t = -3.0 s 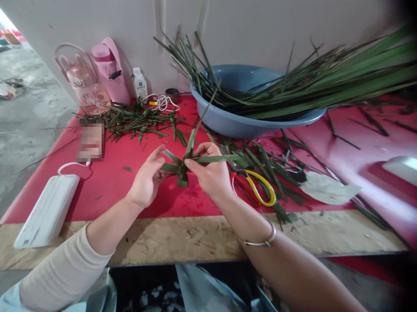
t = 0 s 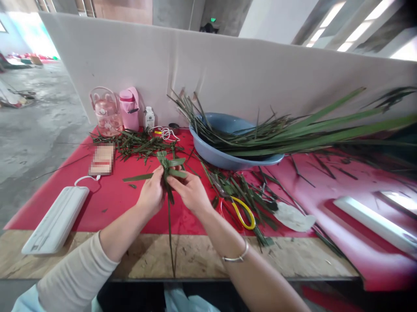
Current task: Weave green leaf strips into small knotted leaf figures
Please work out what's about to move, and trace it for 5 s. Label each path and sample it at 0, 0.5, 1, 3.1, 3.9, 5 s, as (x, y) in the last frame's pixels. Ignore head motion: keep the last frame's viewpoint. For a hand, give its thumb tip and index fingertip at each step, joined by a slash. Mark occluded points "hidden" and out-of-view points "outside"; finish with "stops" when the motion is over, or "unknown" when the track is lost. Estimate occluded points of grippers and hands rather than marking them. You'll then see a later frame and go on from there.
woven green leaf figure: (167, 168) (175, 176) (178, 178) (183, 177) (177, 178) (169, 171)
left hand: (164, 166)/(171, 169) (176, 178)/(176, 186) (183, 183)/(182, 186) (182, 184)/(183, 183) unknown
right hand: (168, 179)/(170, 178) (184, 185)/(179, 185) (186, 184)/(181, 184) (184, 174)/(183, 182) (170, 180)/(174, 175) (181, 176)/(180, 180)

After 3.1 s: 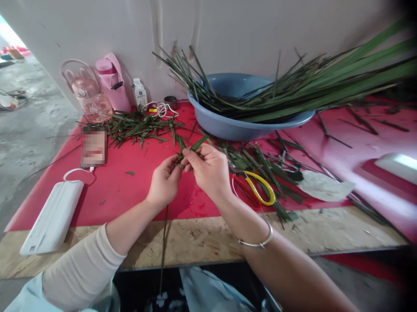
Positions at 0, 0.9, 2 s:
woven green leaf figure: (182, 156) (176, 158) (165, 151)
right hand: (183, 152)/(183, 162) (167, 162)/(171, 155) (180, 155)/(181, 161)

